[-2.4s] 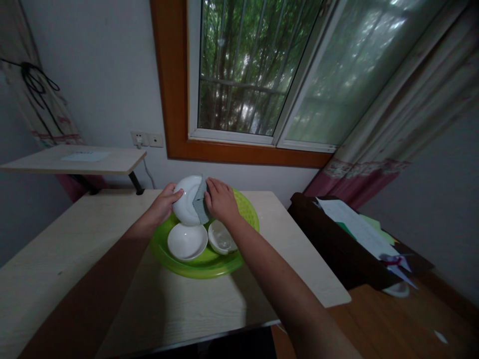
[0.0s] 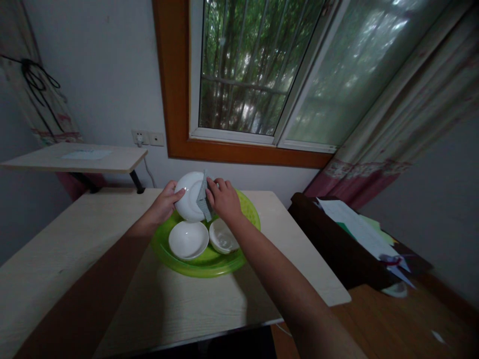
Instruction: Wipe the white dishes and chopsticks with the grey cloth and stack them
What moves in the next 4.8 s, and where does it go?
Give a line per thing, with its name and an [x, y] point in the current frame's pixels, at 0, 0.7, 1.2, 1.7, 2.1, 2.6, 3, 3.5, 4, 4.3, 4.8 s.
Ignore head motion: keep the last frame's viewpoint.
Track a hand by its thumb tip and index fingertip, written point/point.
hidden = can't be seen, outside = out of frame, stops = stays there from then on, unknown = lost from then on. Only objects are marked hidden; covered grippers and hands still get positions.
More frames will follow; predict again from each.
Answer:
grey cloth: [204, 198] [205, 198] [206, 198] [208, 197] [207, 195] [209, 195] [210, 198] [209, 194] [199, 193] [210, 193] [199, 179]
right hand: [208, 191]/[208, 179] [207, 191]/[207, 181] [209, 191]/[207, 179] [211, 190]/[209, 179] [210, 190]/[208, 181] [211, 189]/[209, 180] [213, 188]/[211, 180] [213, 190]/[207, 181] [201, 201]/[191, 192] [216, 190]/[209, 178] [205, 198]/[195, 183]

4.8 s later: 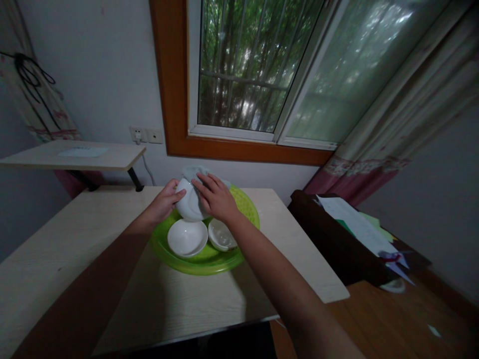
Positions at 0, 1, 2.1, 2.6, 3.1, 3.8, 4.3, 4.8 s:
grey cloth: [198, 177] [201, 182] [218, 192] [216, 198] [218, 199] [220, 200] stops
left hand: [187, 191]/[182, 189] [178, 183]/[176, 184] [193, 195]/[187, 187] [189, 192]/[185, 192] stops
right hand: [203, 196]/[194, 181] [203, 196]/[199, 184] [212, 187]/[214, 178] [209, 190]/[210, 185] unknown

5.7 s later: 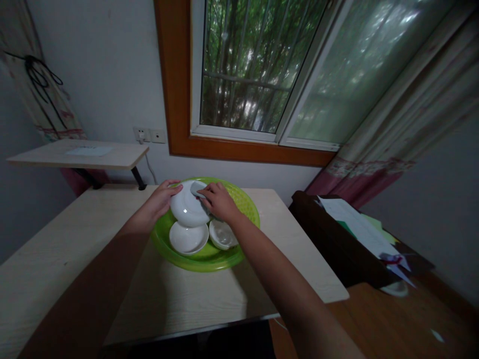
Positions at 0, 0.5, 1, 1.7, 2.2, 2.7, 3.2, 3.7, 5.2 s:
grey cloth: [199, 190] [190, 195] [197, 193] [200, 203] [189, 207] [185, 206] [194, 207] [188, 202] [200, 195]
left hand: [184, 187]/[180, 181] [178, 188]/[179, 179] [176, 189]/[179, 180] [176, 188]/[178, 180] [175, 188]/[173, 181] [175, 188]/[171, 183] stops
right hand: [201, 200]/[197, 192] [195, 210]/[189, 201] [198, 201]/[198, 197] [199, 204]/[202, 206] [187, 219]/[175, 209] [183, 218]/[172, 206] [197, 208]/[191, 200] [191, 208]/[187, 196] [197, 194]/[197, 180]

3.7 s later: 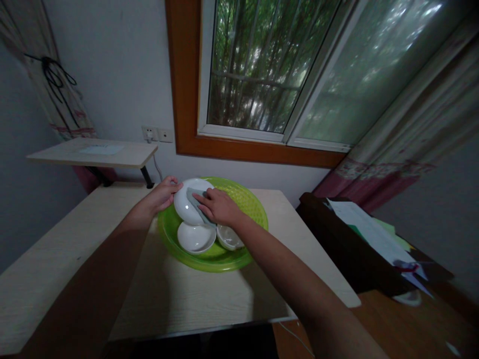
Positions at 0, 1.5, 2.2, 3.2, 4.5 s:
grey cloth: [196, 201] [208, 195] [210, 196] [221, 195] hidden
left hand: [184, 186]/[177, 183] [185, 188]/[177, 183] [184, 189]/[176, 184] [193, 194]/[194, 179] [195, 193]/[193, 184]
right hand: [199, 208]/[195, 196] [205, 194]/[205, 180] [208, 193]/[209, 180] [218, 183]/[214, 187] unknown

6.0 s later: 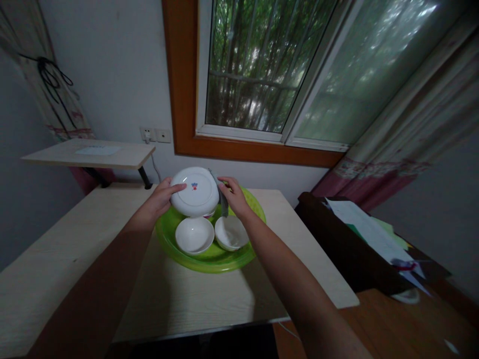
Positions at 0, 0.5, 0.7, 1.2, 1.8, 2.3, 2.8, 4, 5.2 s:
grey cloth: [222, 196] [208, 191] [204, 191] [210, 198] [200, 198] [198, 209] [203, 204] [221, 203] [209, 203]
left hand: [187, 187]/[184, 180] [185, 184]/[182, 180] [184, 183]/[181, 179] [184, 183]/[178, 170] [188, 186]/[185, 173] [188, 186]/[186, 174] [181, 181]/[177, 171] [187, 182]/[185, 178] [183, 188]/[188, 184]
right hand: [221, 184]/[218, 180] [213, 194]/[210, 193] [207, 199]/[204, 196] [210, 193]/[207, 192] [201, 202]/[196, 191] [200, 205]/[194, 197] [202, 199]/[206, 187] [217, 192]/[218, 186] [218, 202]/[210, 202]

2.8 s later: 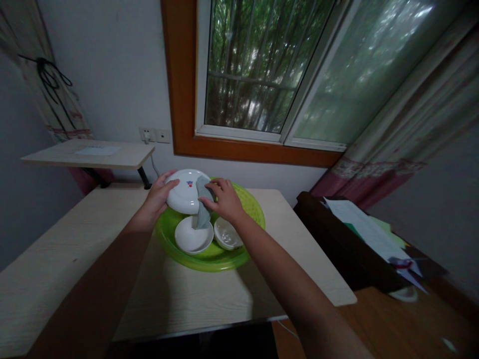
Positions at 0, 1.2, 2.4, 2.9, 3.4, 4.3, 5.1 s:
white patterned plate: [188, 191] [196, 187] [195, 189] [201, 200] stops
grey cloth: [202, 203] [220, 203] [208, 202] [237, 185] [193, 202] [212, 200] [189, 210]
left hand: [180, 181]/[176, 171] [186, 183]/[184, 178] [182, 188]/[187, 184] [186, 186]/[191, 187] stops
right hand: [201, 199]/[205, 187] [216, 192]/[217, 186] [217, 202]/[209, 202] [235, 177]/[241, 172] [193, 214]/[186, 210] [214, 195]/[218, 199] [191, 217]/[181, 211]

